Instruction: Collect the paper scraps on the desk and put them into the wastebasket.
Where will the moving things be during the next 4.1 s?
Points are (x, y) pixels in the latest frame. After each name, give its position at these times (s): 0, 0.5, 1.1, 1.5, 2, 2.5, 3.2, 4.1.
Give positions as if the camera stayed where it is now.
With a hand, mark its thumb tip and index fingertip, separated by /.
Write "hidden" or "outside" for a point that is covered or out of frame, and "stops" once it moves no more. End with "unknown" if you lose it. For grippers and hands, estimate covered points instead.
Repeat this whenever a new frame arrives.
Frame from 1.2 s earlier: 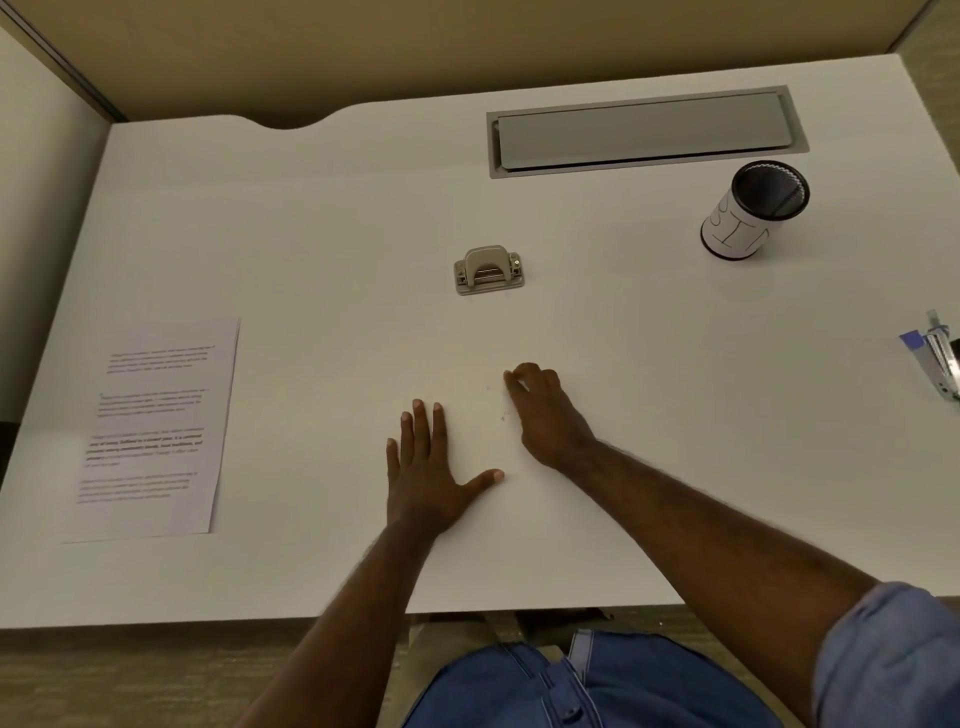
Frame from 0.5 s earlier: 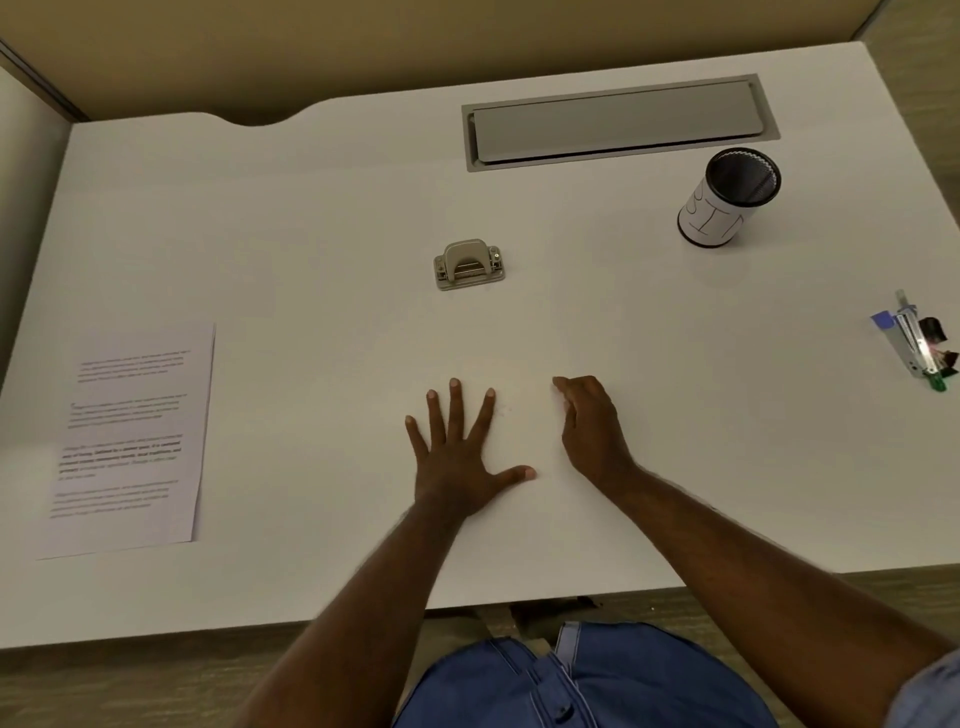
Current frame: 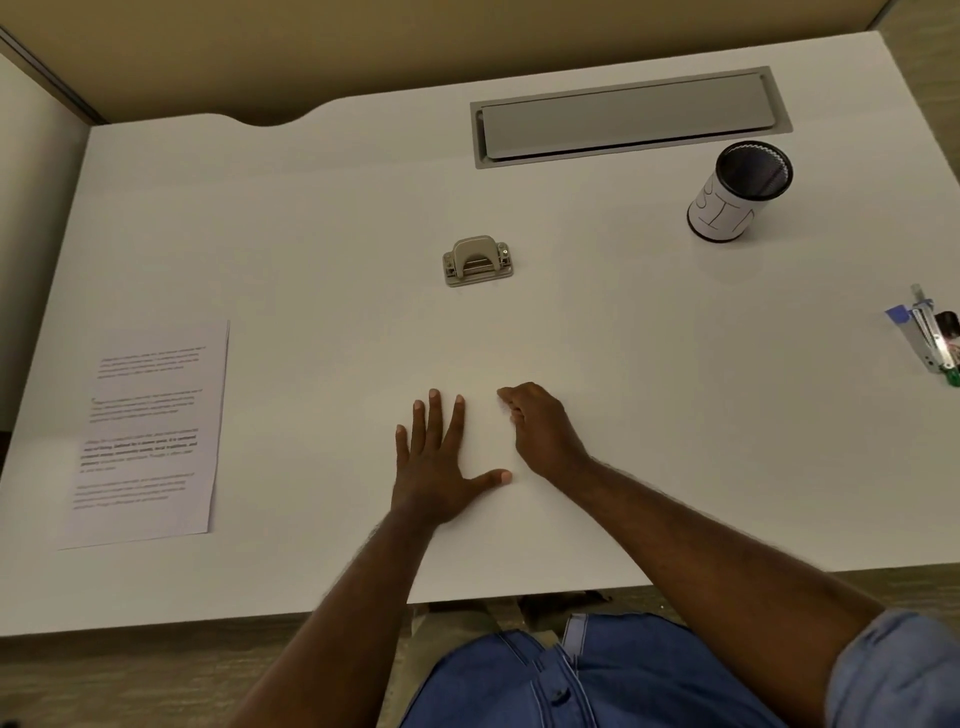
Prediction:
tiny white paper scraps: hidden hidden hidden hidden (543, 424) (549, 438) (629, 376) hidden
left hand: (508, 473)/(454, 396) (507, 472)/(457, 395) (504, 474)/(456, 397) (498, 474)/(456, 400) (499, 426)/(496, 409) (513, 411)/(510, 410) (463, 353)/(462, 362) (763, 128)/(758, 143)
right hand: (519, 408)/(504, 390) (507, 422)/(496, 400) (545, 454)/(530, 457) (517, 416)/(513, 413) (554, 426)/(554, 418) (558, 445)/(561, 436) (625, 388)/(631, 381) (798, 143)/(784, 139)

